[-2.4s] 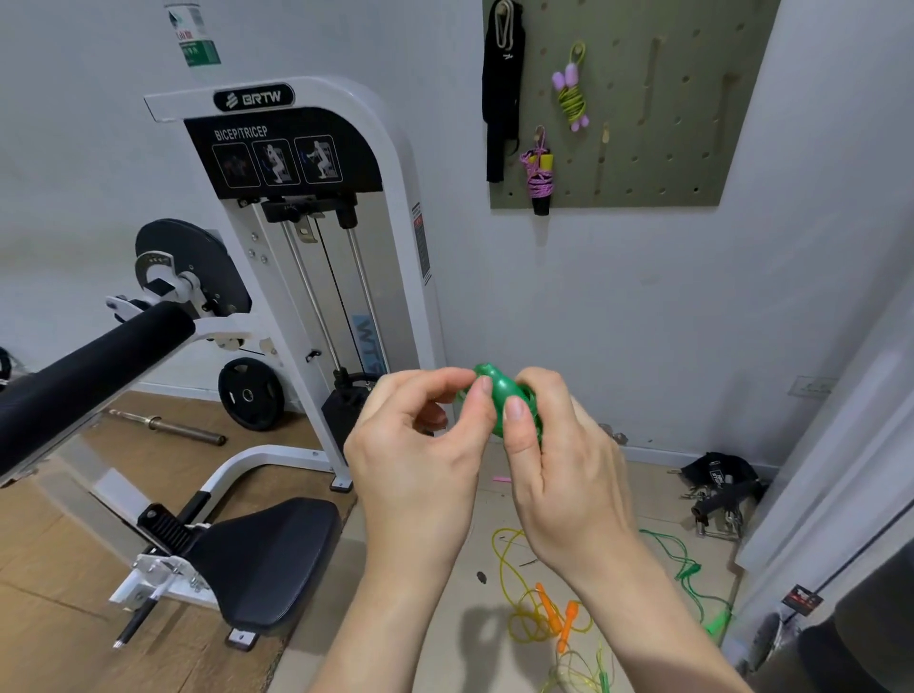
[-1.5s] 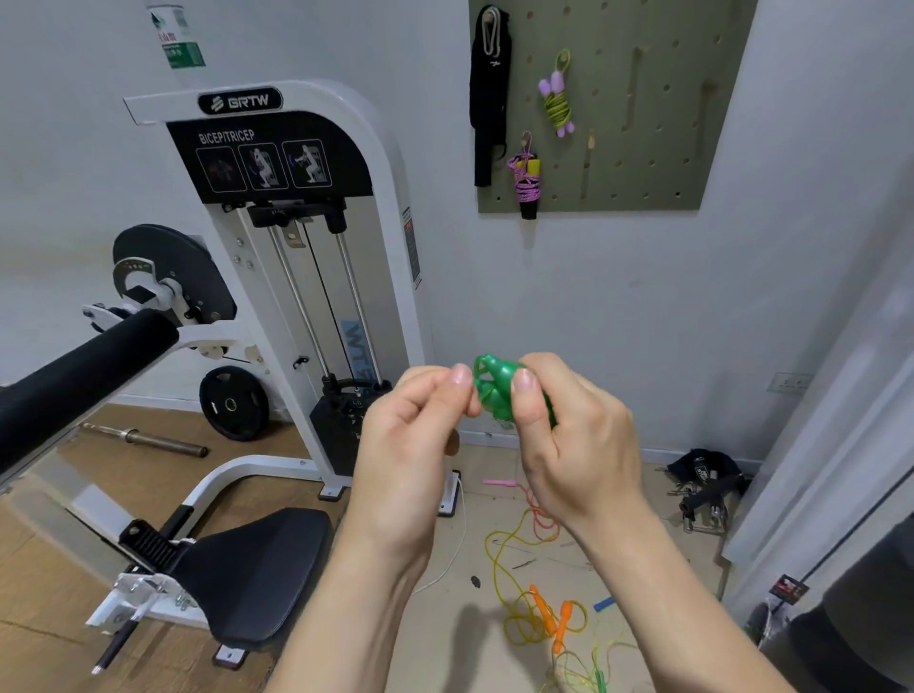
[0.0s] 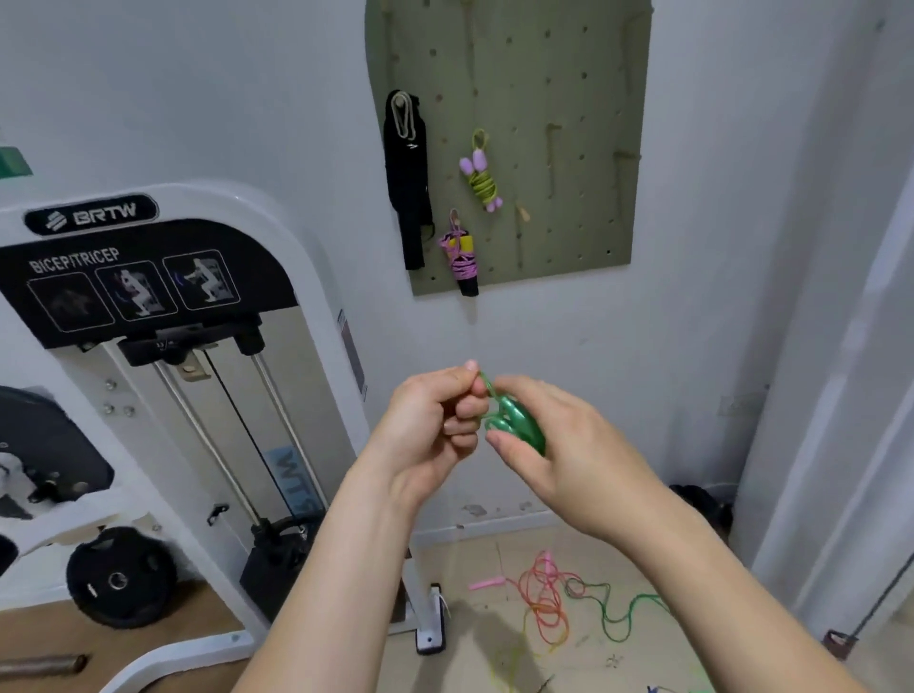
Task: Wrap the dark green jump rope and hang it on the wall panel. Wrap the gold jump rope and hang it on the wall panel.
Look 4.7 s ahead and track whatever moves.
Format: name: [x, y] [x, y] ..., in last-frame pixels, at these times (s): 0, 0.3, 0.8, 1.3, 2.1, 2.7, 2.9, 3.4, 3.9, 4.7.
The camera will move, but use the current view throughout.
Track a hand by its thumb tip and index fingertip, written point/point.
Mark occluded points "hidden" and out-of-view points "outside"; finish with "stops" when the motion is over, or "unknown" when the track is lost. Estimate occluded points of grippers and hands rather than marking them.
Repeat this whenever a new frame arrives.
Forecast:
dark green jump rope: [516, 421] [547, 329] [482, 229] [440, 134] [390, 31] [389, 49] [385, 50] [401, 45] [431, 84] hidden
left hand: [478, 366]/[479, 390] [509, 286]/[515, 301] [479, 208]/[479, 221] [443, 111]/[438, 103] outside outside/[383, 6] [390, 8]/[387, 14] [390, 39]/[380, 6] [538, 195]/[532, 222] outside
right hand: [488, 433]/[484, 398] [525, 299]/[509, 298] [480, 215]/[475, 231] [448, 112]/[445, 121] outside [394, 22]/[381, 8] [403, 55]/[398, 19] [445, 95]/[433, 82] [567, 248]/[552, 248] outside

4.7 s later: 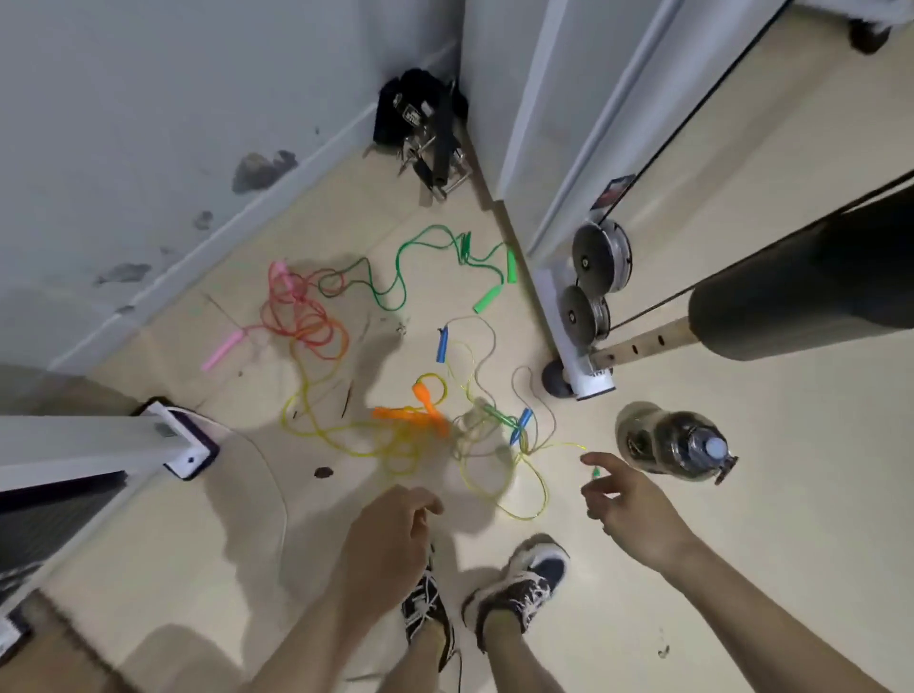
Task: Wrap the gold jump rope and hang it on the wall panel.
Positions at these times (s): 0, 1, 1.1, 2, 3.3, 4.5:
gold jump rope with blue handles: [486, 389] [511, 443] [525, 439] hidden hidden hidden
thin yellow jump rope with green handles: [517, 454] [544, 446] [555, 442] [472, 450] stops
left hand: [418, 510]/[442, 503] [503, 432]/[519, 449] [529, 426]/[538, 435] unknown
right hand: [591, 501]/[575, 468] [515, 447]/[522, 479] [533, 444]/[530, 482] unknown

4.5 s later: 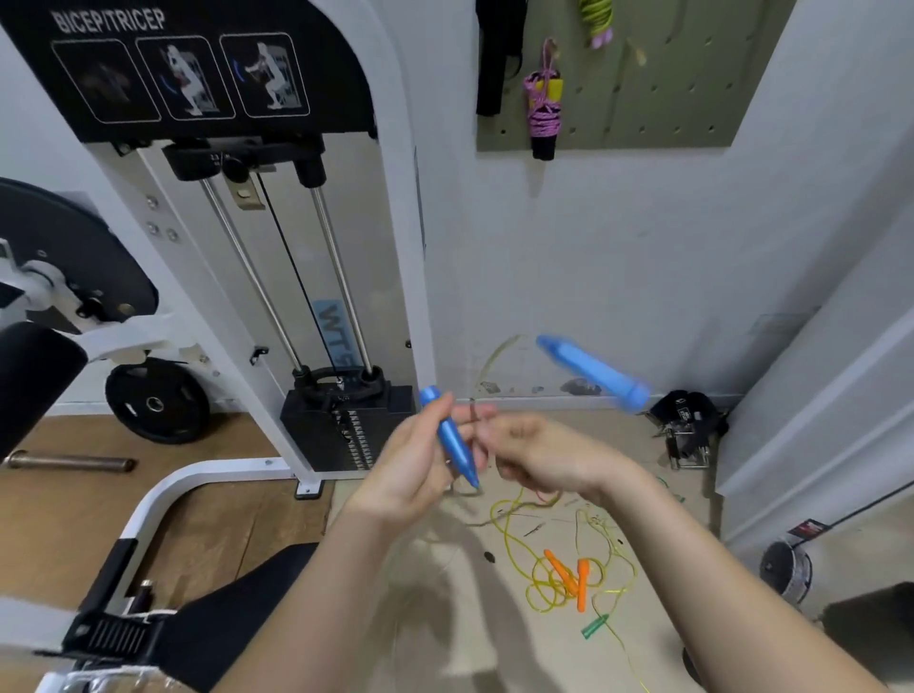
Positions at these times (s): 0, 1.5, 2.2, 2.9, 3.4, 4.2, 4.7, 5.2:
gold jump rope with blue handles: [468, 436] [548, 427] [574, 475] [625, 529] [846, 548] [898, 475] [873, 507] outside
left hand: [453, 392]/[495, 413] [582, 444]/[564, 421] [609, 498]/[579, 478] [645, 589]/[588, 526] [835, 457]/[820, 508] [868, 528]/[889, 488] [874, 544]/[891, 552] outside
right hand: [477, 424]/[479, 460] [578, 431]/[536, 446] [575, 436]/[568, 439] [633, 575]/[636, 570] [796, 583]/[821, 601] [891, 512]/[893, 498] [868, 538]/[886, 521] outside/[907, 573]

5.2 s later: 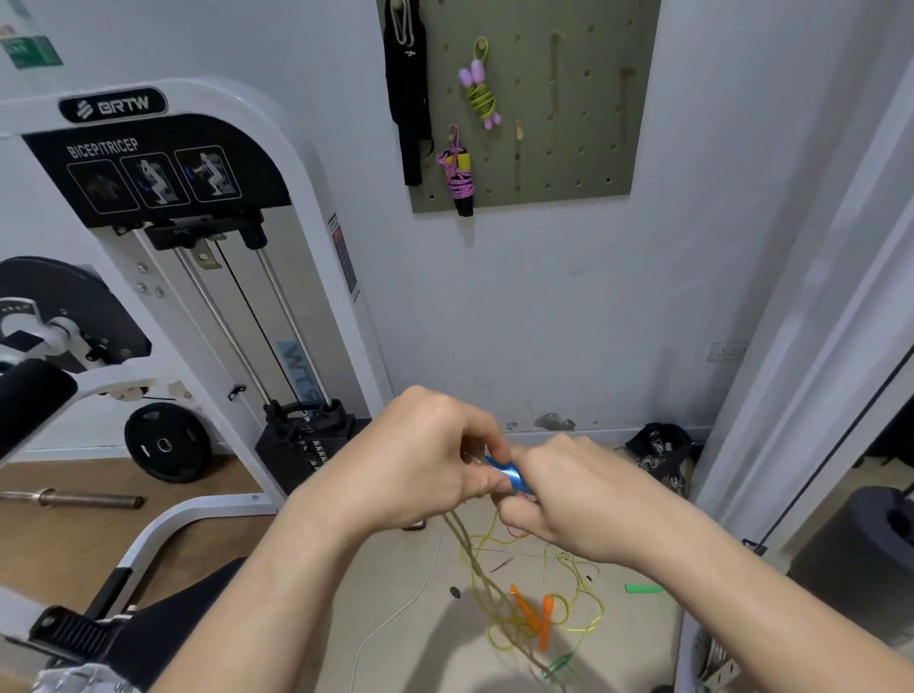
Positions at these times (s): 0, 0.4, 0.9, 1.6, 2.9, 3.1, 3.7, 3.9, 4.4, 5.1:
gold jump rope with blue handles: [506, 476] [508, 378] [533, 353] [537, 426] [545, 409] [543, 455] [519, 475] [520, 482] [530, 458] [546, 402]
left hand: [516, 477]/[510, 458] [505, 385]/[503, 381] [512, 388]/[517, 403] [529, 419]/[518, 419] [500, 453]/[512, 464] [509, 468]/[516, 467] [560, 462]/[545, 447] [553, 460]/[540, 432] [548, 418]/[519, 434] [534, 482]/[528, 475]
right hand: [494, 491]/[512, 481] [502, 419]/[521, 440] [523, 379]/[562, 389] [532, 440]/[563, 432] [541, 442]/[571, 442] [537, 477]/[557, 472] [531, 459]/[535, 448] [547, 474]/[551, 455] [543, 471]/[552, 460] [556, 432]/[576, 398]

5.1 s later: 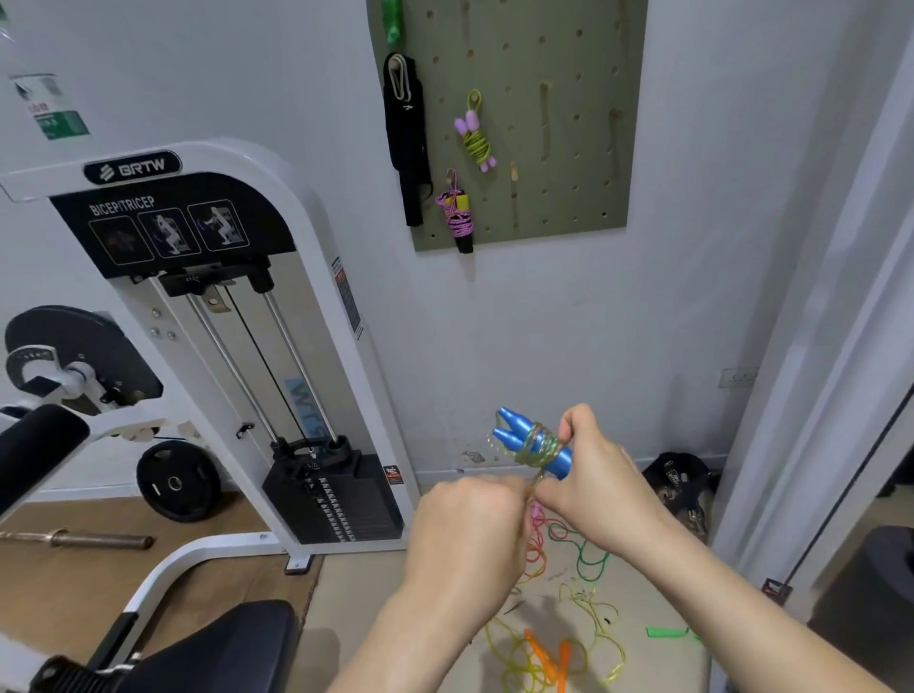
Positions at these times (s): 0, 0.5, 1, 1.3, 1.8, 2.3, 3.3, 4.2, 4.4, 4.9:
gold jump rope with blue handles: [536, 444] [517, 558] [513, 533] [524, 456] [517, 434] [501, 501] [495, 456] [518, 534] [516, 498] [574, 395]
left hand: [524, 528]/[518, 521] [535, 525]/[523, 504] [535, 519]/[526, 529] [506, 476]/[518, 496] [512, 522]/[499, 531] [521, 465]/[510, 452] [491, 477]/[503, 516] [525, 518]/[514, 491] [543, 452]/[522, 449] [553, 460]/[583, 455]
right hand: [547, 475]/[566, 440] [544, 582]/[534, 524] [511, 459]/[477, 482] [540, 401]/[506, 435] [537, 390]/[544, 434] [495, 400]/[517, 477] [534, 404]/[525, 441] [498, 441]/[529, 481] [514, 405]/[530, 456] [611, 381]/[592, 395]

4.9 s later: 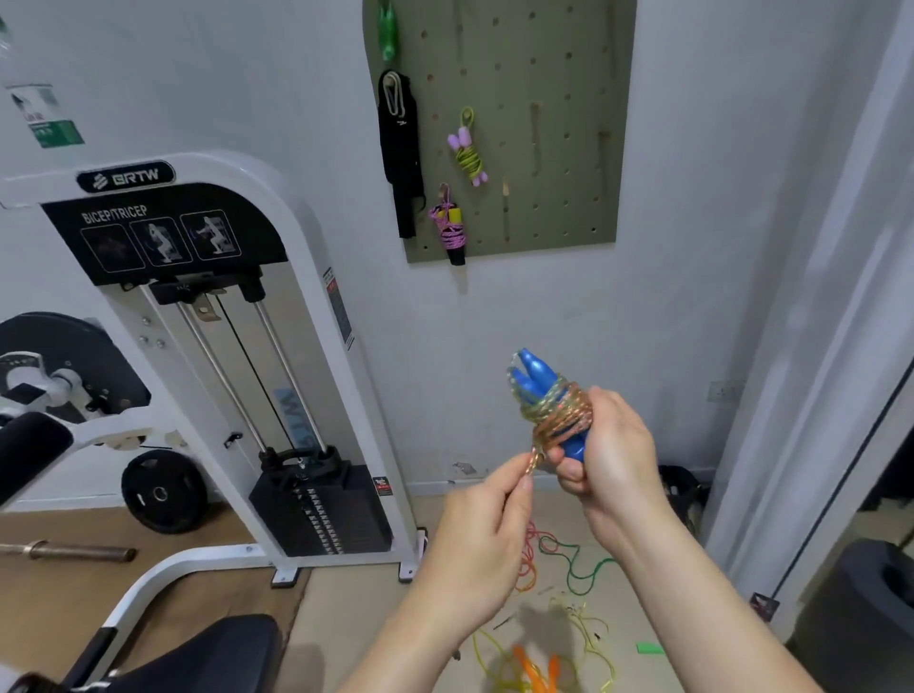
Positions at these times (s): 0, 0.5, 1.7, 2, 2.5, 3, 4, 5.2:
gold jump rope with blue handles: [554, 407] [521, 492] [507, 449] [499, 476] [497, 483] [520, 461] [506, 484] [479, 484]
left hand: [531, 472]/[561, 467] [532, 494]/[526, 483] [487, 506]/[482, 508] [480, 449]/[477, 440] [485, 431]/[494, 437] [471, 431]/[457, 415] [488, 458]/[469, 444] [435, 452]/[450, 404]
right hand: [590, 394]/[572, 408] [504, 434]/[529, 468] [544, 401]/[553, 432] [513, 421]/[531, 450] [469, 464]/[469, 483] [523, 421]/[473, 419] [509, 451]/[458, 459] [484, 442]/[448, 448]

